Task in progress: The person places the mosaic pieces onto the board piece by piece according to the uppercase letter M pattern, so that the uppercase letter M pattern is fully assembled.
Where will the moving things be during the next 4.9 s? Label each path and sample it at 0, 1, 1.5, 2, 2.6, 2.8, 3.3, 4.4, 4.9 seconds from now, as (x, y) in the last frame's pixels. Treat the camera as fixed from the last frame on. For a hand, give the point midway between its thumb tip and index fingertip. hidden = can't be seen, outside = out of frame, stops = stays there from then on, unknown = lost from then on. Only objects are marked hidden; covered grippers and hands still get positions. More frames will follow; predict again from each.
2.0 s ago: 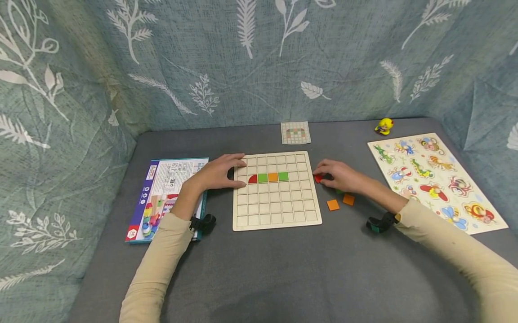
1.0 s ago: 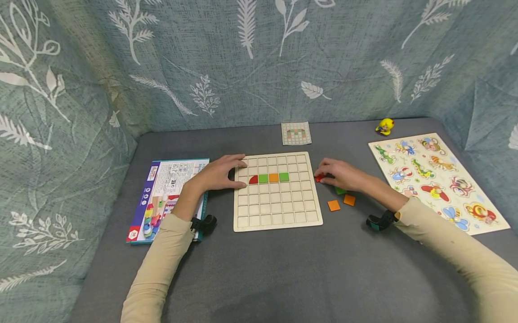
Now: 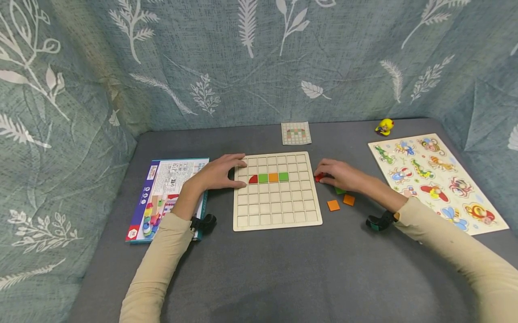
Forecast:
red quarter-circle tile: (320, 178) (320, 177) (320, 176) (323, 172) (318, 169) (315, 169) (300, 176) (294, 175) (294, 176)

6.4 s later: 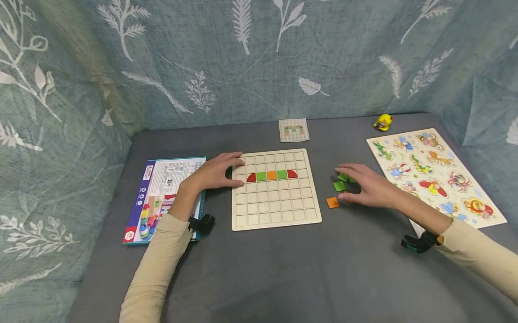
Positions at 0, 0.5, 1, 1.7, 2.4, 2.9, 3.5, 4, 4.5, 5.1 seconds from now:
green square tile: (353, 179) (353, 179) (353, 179) (353, 179) (351, 177) (352, 176) (352, 177) (353, 177) (343, 172) (309, 175)
right hand: (323, 183) (340, 182) (340, 181) (338, 181) (338, 183) (339, 183) (339, 183) (340, 181) (329, 173) (295, 177)

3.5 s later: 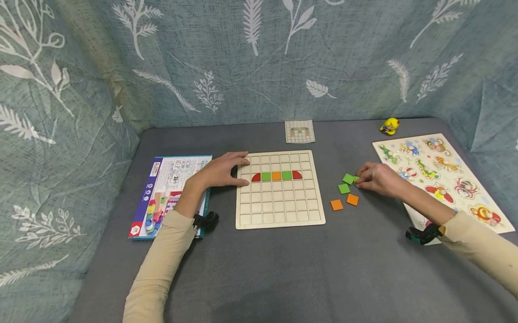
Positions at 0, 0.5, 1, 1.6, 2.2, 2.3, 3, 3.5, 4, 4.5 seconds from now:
green square tile: (357, 179) (357, 179) (348, 174) (314, 177) (288, 180) (283, 181) (256, 188) stops
right hand: (343, 186) (345, 183) (334, 175) (300, 177) (274, 181) (269, 183) (243, 189) stops

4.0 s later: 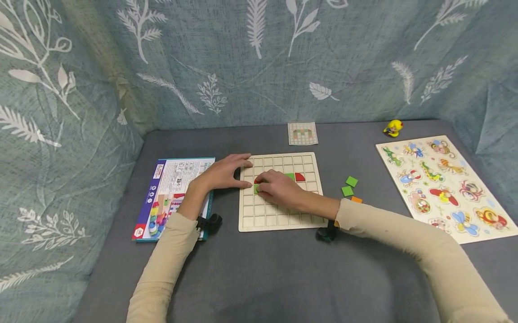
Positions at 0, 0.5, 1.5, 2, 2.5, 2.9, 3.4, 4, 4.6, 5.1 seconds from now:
right hand: (248, 192) (250, 191) (306, 189) (330, 186) (336, 193) (339, 196) (340, 199) stops

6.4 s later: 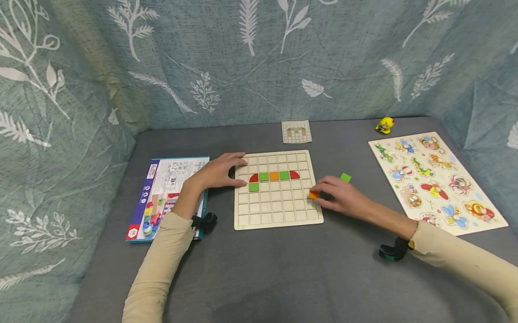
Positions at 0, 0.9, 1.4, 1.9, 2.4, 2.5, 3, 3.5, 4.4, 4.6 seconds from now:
orange square tile: (314, 195) (281, 193) (267, 194) (256, 199) (253, 199) (254, 199) (252, 198) (252, 198) hidden hidden
right hand: (302, 196) (270, 195) (256, 196) (246, 199) (241, 198) stops

